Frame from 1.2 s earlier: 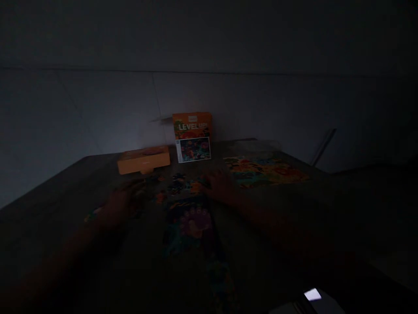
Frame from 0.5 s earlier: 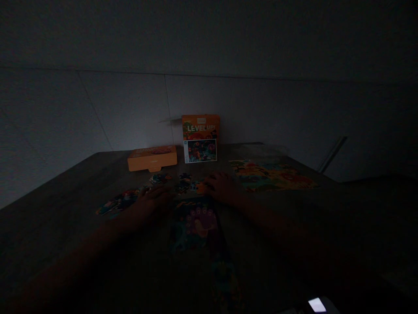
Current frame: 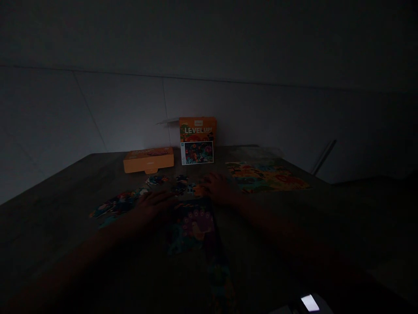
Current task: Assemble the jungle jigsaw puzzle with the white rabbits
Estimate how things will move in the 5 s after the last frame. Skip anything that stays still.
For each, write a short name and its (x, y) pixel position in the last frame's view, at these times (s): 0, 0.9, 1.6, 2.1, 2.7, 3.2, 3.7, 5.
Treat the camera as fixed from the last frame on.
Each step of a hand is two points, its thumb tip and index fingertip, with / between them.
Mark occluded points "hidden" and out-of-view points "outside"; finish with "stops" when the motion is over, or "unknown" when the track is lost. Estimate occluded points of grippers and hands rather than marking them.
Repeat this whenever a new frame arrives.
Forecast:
left hand: (167, 214)/(178, 201) (167, 215)/(177, 201) (168, 226)/(182, 195) (165, 208)/(171, 182) (164, 209)/(174, 185) (170, 222)/(188, 206) (172, 217)/(178, 197) (145, 204)/(144, 190)
right hand: (202, 191)/(199, 186) (200, 195)/(196, 191) (192, 191)/(189, 197) (188, 226)/(184, 212) (184, 225)/(179, 199) (180, 218)/(182, 185) (180, 222)/(180, 197) (188, 218)/(189, 211)

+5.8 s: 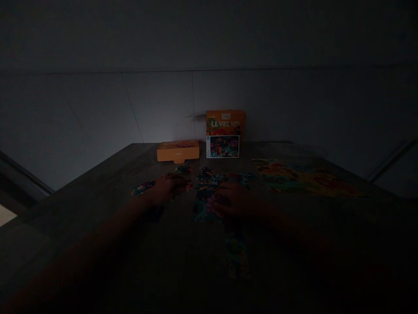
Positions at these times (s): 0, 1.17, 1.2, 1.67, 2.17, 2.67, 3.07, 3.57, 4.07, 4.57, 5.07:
dark green leafy puzzle piece: hidden hidden hidden hidden (241, 177) (250, 170) (250, 160) (248, 174) (253, 163) hidden hidden
left hand: (185, 189)/(191, 185) (181, 178)/(182, 177) (181, 179)/(182, 177) (186, 190)/(191, 183) (184, 190)/(189, 183) (184, 189)/(189, 184) (185, 190)/(190, 183) (184, 190)/(189, 185) (182, 186)/(187, 179) (182, 176)/(184, 171) (187, 191)/(196, 177)
right hand: (214, 207)/(214, 200) (240, 184)/(236, 175) (240, 184)/(234, 174) (235, 182)/(236, 177) (233, 185)/(231, 176) (248, 161)/(249, 170) (249, 159)/(250, 170) (245, 182)/(242, 169) (253, 162)/(252, 163) (237, 174)/(233, 167) (215, 199)/(205, 181)

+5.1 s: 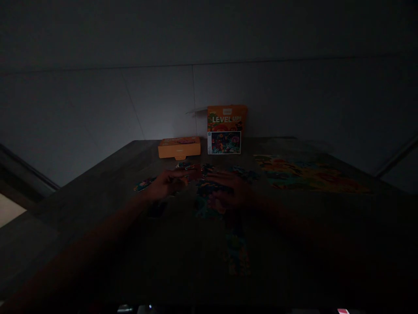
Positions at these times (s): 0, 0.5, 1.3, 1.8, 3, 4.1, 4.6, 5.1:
puzzle piece with white rabbit: hidden hidden hidden hidden hidden (157, 180) (209, 231) (213, 246)
left hand: (188, 186)/(198, 173) (162, 171)/(165, 164) (159, 186)/(150, 190) (157, 184)/(157, 184) (161, 182)/(155, 186) (172, 177)/(165, 172) (208, 222)/(214, 215) (212, 240)/(226, 225)
right hand: (216, 195)/(206, 177) (221, 182)/(217, 167) (223, 178)/(223, 172) (225, 177)/(224, 173) (225, 177)/(223, 174) (226, 178)/(224, 175) (216, 221)/(217, 220) (219, 210)/(213, 201)

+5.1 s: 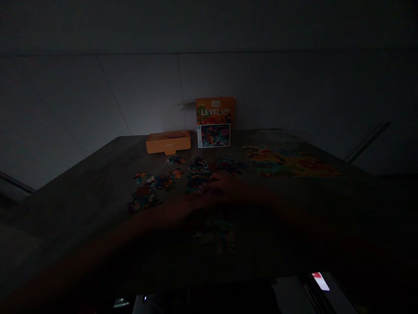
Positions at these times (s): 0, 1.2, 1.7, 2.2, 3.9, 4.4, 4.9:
left hand: (202, 229)/(216, 213) (199, 260)/(217, 234) (203, 255)/(218, 239) (201, 259)/(219, 238) unknown
right hand: (209, 200)/(203, 192) (210, 202)/(201, 190) (209, 201)/(201, 192) (209, 200)/(201, 191) (208, 192)/(204, 186) (209, 191)/(205, 186) (225, 163)/(226, 157)

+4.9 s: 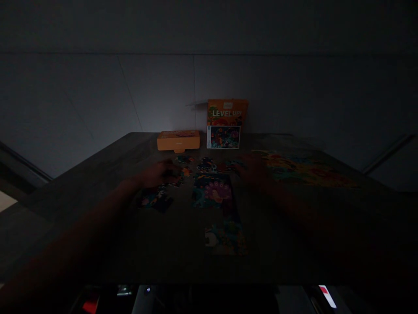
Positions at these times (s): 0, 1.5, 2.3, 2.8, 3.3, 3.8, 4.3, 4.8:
left hand: (178, 179)/(183, 172) (178, 164)/(178, 164) (174, 169)/(170, 170) (165, 185)/(167, 174) (174, 178)/(170, 171) (181, 162)/(182, 155) (179, 162)/(177, 160) (176, 152)/(174, 153)

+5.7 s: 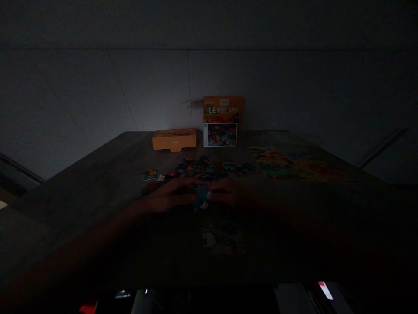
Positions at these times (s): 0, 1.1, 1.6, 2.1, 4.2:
teal and white puzzle piece: (202, 197) (206, 215) (204, 213) hidden hidden
left hand: (199, 200)/(205, 189) (203, 209)/(195, 215) (201, 206)/(193, 212) (171, 171)/(168, 176) (164, 179)/(163, 178)
right hand: (208, 197)/(215, 203) (209, 205)/(215, 208) stops

